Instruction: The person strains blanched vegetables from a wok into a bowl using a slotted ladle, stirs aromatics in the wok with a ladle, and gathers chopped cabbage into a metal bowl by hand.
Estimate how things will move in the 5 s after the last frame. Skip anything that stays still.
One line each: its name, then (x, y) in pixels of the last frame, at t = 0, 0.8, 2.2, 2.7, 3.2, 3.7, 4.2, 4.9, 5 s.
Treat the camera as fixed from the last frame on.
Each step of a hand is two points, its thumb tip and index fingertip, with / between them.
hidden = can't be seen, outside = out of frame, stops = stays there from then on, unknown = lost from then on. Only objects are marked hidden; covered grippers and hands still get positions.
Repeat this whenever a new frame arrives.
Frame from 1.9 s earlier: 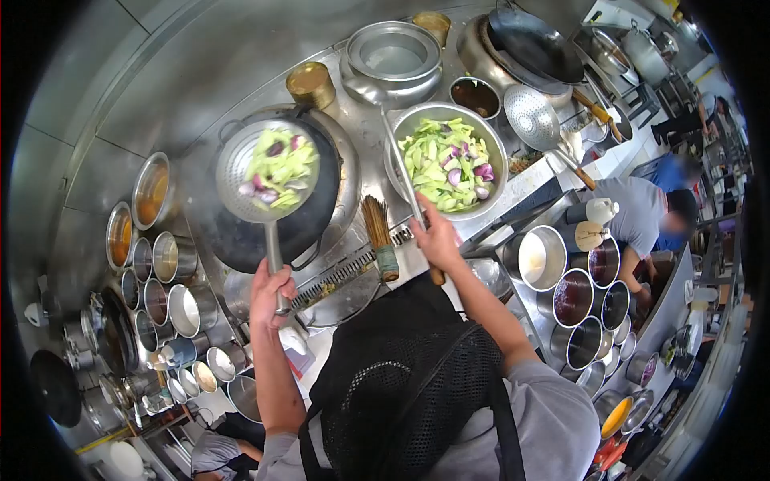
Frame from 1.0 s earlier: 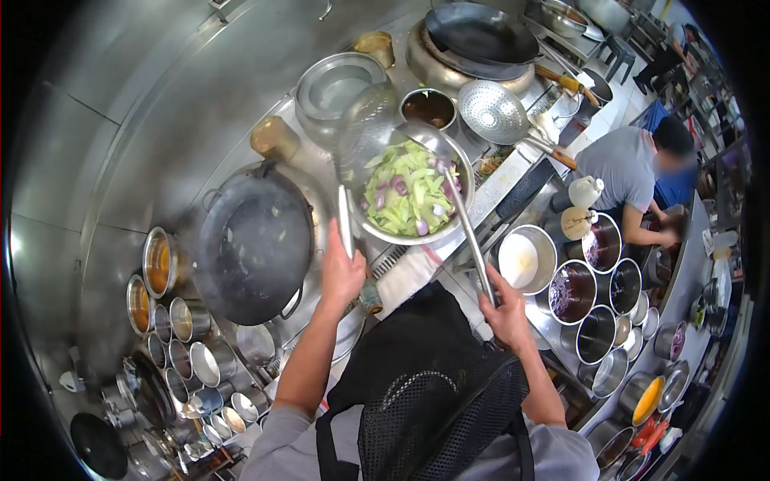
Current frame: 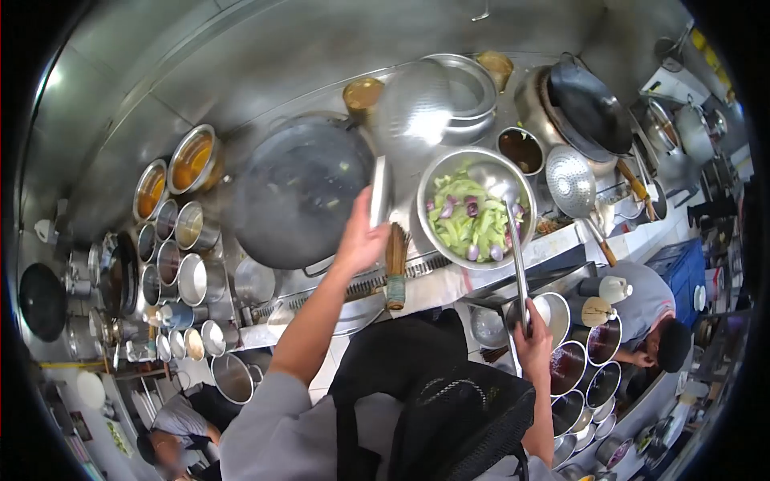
perforated steel skimmer with metal handle: (409, 114) (234, 208) (281, 199) (259, 191) (289, 191) (288, 177) (253, 180) (313, 189) (308, 187)
long steel ladle with wooden grip: (514, 234) (470, 121) (415, 196) (405, 208) (409, 221) (407, 219) (410, 222) (410, 217) (411, 216)
left hand: (381, 223)/(369, 186) (259, 284)/(240, 270) (282, 257)/(279, 251) (265, 256)/(247, 237) (300, 250)/(297, 241) (291, 235)/(294, 232) (253, 250)/(241, 229) (293, 258)/(300, 243) (287, 263)/(295, 246)
right hand: (520, 326)/(531, 298) (484, 140)/(486, 145) (428, 277)/(437, 250) (413, 270)/(420, 245) (412, 281)/(422, 261) (410, 281)/(420, 259) (414, 284)/(424, 262) stops

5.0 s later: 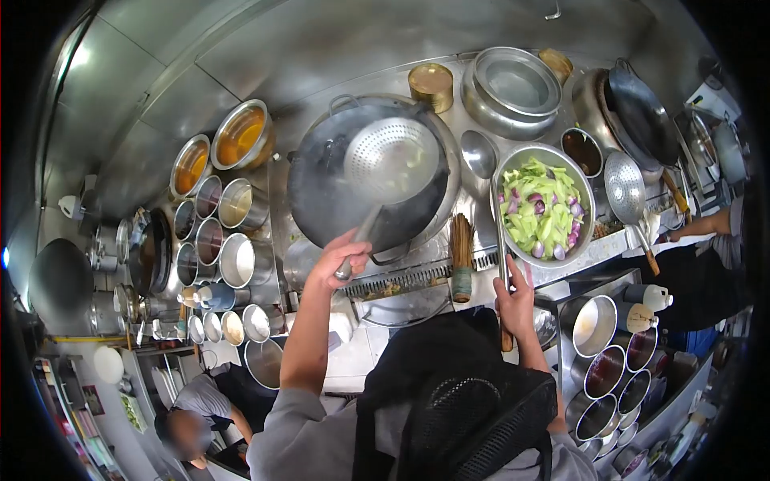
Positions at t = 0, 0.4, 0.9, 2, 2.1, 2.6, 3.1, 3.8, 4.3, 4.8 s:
perforated steel skimmer with metal handle: (390, 168) (300, 142) (272, 168) (314, 178) (329, 176) (336, 151) (287, 129) (512, 162) (535, 151) (523, 157)
long steel ladle with wooden grip: (494, 208) (467, 188) (432, 181) (385, 218) (386, 210) (403, 160) (471, 148) (596, 224) (583, 234) (590, 203)
left hand: (363, 249)/(369, 230) (295, 241)/(295, 215) (275, 260)/(272, 236) (332, 250)/(319, 232) (343, 252)/(332, 234) (338, 236)/(334, 216) (305, 225)/(301, 212) (484, 254)/(478, 215) (503, 242)/(504, 198) (494, 244)/(496, 197)
right hand: (498, 281)/(509, 257) (485, 266)/(493, 238) (457, 235)/(460, 212) (431, 253)/(427, 234) (425, 247)/(425, 228) (454, 229)/(446, 195) (493, 210)/(495, 175) (588, 315)/(601, 290) (586, 323)/(596, 296) (601, 301)/(606, 274)

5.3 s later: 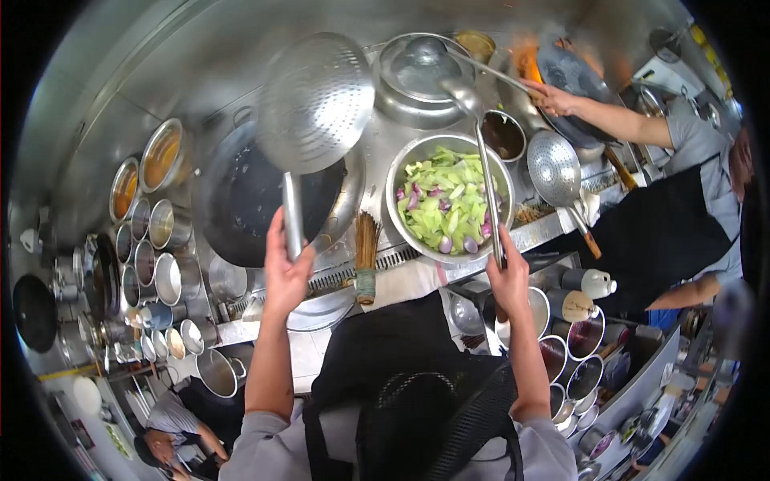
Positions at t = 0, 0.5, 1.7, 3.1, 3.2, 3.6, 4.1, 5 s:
perforated steel skimmer with metal handle: (313, 112) (169, 285) (223, 283) stops
long steel ladle with wooden grip: (482, 150) (419, 102) (512, 230) (346, 231) (348, 235) (365, 233) hidden hidden
large black wok with loop handles: (271, 192) (271, 192) (271, 192) (276, 179) (276, 176) (264, 188) (270, 181) (270, 181)
small steel bowl: hidden hidden hidden hidden hidden outside outside (391, 471)
left hand: (311, 250)/(283, 209) (224, 350)/(197, 340) (418, 249)/(413, 239) (296, 255)/(292, 262) (299, 258)/(297, 261) (274, 302)/(270, 301) (300, 390)/(306, 387) (403, 465)/(406, 463)
right hand: (493, 258)/(502, 228) (435, 150)/(440, 127) (537, 280)/(532, 261) (374, 257)/(379, 230) (378, 257)/(379, 231) (384, 258)/(382, 233) (362, 260)/(361, 242) (343, 398)/(354, 392)

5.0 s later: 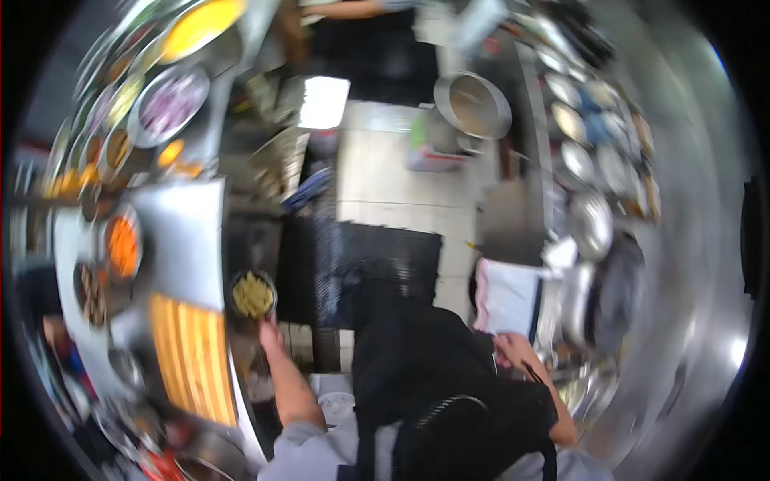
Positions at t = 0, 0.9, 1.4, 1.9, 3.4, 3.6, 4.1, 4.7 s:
steel colander bowl of vegetables: (558, 410) (558, 410) (558, 410) (558, 410) (558, 410) (558, 410) (558, 410) (537, 405)
small steel bowl: (253, 295) (660, 318) (694, 294) (556, 250) (123, 361) (118, 364) hidden hidden
left hand: (258, 311)/(252, 307) (638, 308)/(643, 306) (682, 280)/(682, 276) (507, 254)/(499, 258) (133, 372)/(130, 361) (125, 340)/(123, 335) (538, 232)/(531, 213) (576, 400)/(582, 389)
right hand: (496, 338)/(498, 350) (545, 395)/(543, 388) (554, 390)/(550, 387) (543, 369)/(543, 357) (452, 311)/(450, 294) (458, 324)/(460, 312) (508, 385)/(508, 378) (520, 445)/(515, 449)

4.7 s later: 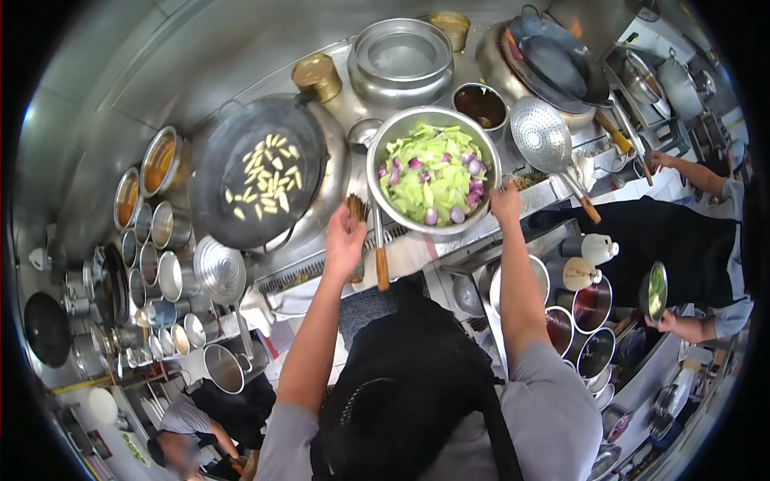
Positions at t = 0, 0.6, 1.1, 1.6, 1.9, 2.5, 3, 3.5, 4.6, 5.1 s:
steel colander bowl of vegetables: (433, 170) (436, 174) (423, 170) (354, 173) (343, 168) (358, 173) (390, 178) (409, 180) (415, 176) (410, 170)
large steel basin: hidden hidden hidden (449, 170) (469, 147) (483, 108) (468, 164) hidden hidden hidden
left hand: (363, 223)/(348, 207) (383, 186)/(377, 173) (371, 210)/(373, 202) (326, 233)/(332, 226) (324, 237)/(329, 224) (332, 244)/(335, 231) (352, 227)/(355, 219) (373, 222)/(368, 207) (370, 238)/(369, 238) (265, 321)/(264, 315)
right hand: (495, 186)/(506, 183) (498, 186)/(504, 185) (501, 154)/(504, 156) (487, 182)/(489, 181) (497, 154)/(500, 151) (507, 144)/(511, 140) (476, 186)/(473, 191) (489, 158)/(469, 179) (471, 124)/(472, 131) (373, 257)/(377, 257)

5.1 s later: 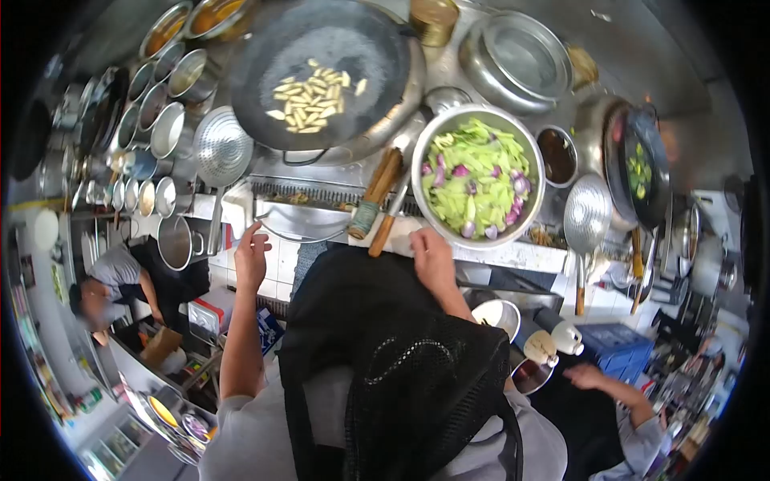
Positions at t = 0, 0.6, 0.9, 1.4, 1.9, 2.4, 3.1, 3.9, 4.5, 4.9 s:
long steel ladle with wooden grip: (405, 180) (410, 159) (409, 115) (335, 169) (333, 88) (325, 90) (371, 122) (349, 107) (395, 99) (423, 116)
left hand: (261, 235)/(261, 226) (221, 229)/(220, 220) (218, 224)/(219, 215) (236, 210)/(239, 200) (246, 234)/(247, 225) (284, 212)/(287, 200) (309, 185)/(304, 156) (311, 196)/(307, 159) (315, 200)/(314, 161) (308, 196)/(311, 160)
right hand: (415, 238)/(417, 239) (375, 192)/(405, 176) (360, 178)/(390, 158) (345, 270)/(347, 232) (344, 153)/(353, 129) (355, 140)/(353, 120) (452, 191)/(432, 161) (391, 168)/(385, 142) (390, 195)/(406, 171) (390, 205)/(413, 184)

